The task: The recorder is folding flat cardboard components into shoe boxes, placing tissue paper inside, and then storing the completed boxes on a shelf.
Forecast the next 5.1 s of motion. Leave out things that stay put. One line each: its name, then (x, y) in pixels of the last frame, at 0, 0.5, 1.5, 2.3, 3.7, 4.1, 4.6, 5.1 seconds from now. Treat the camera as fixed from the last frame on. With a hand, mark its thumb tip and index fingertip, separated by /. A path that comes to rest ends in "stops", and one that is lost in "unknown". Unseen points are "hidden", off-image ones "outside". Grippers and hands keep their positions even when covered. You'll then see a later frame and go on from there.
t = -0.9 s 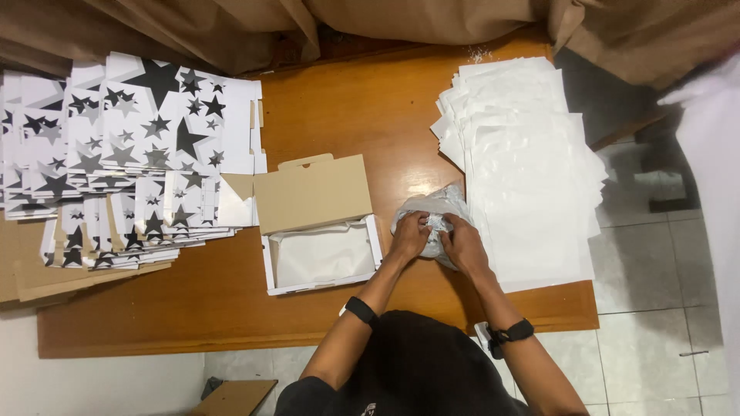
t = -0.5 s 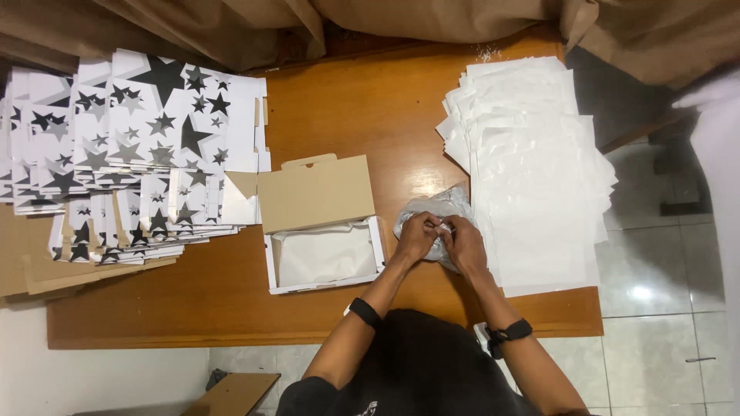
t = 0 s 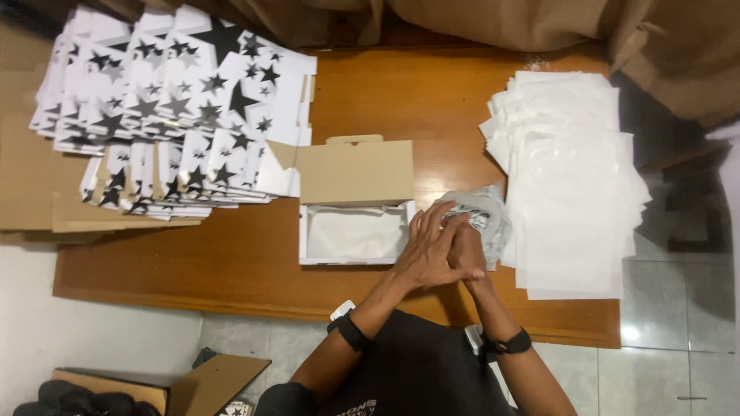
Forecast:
star-patterned shoe box: (355, 220) (355, 220) (360, 218) (346, 242) stops
left hand: (479, 268)/(462, 213) (363, 266)/(350, 227) (299, 193)/(282, 184) (254, 220)/(278, 214) (317, 279)/(317, 266) (318, 276)/(327, 270) (326, 282)/(329, 272) (332, 279)/(330, 273)
right hand: (442, 234)/(440, 225) (344, 247)/(346, 239) (386, 190)/(411, 174) (421, 210)/(400, 209) (352, 280)/(365, 254) (355, 277)/(362, 254) (348, 282)/(338, 267) (348, 286)/(334, 274)

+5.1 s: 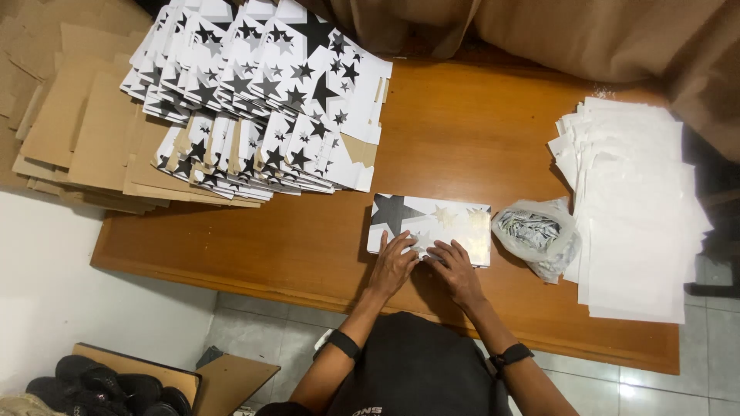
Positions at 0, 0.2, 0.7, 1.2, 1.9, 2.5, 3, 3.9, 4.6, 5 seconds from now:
star-patterned shoe box: (430, 229) (431, 230) (434, 231) (435, 233) (432, 234) (417, 262) (326, 365) outside outside outside
left hand: (416, 263)/(416, 257) (416, 265)/(416, 257) (419, 262)/(418, 259) (424, 269)/(420, 263) (471, 290)/(441, 270) (456, 312)/(397, 300) outside outside outside outside
right hand: (438, 271)/(426, 257) (437, 270)/(426, 257) (436, 263)/(437, 244) (445, 266)/(444, 246) (485, 225)/(494, 201) (475, 284)/(463, 250) (408, 381)/(391, 345) (186, 356)/(133, 314) outside outside

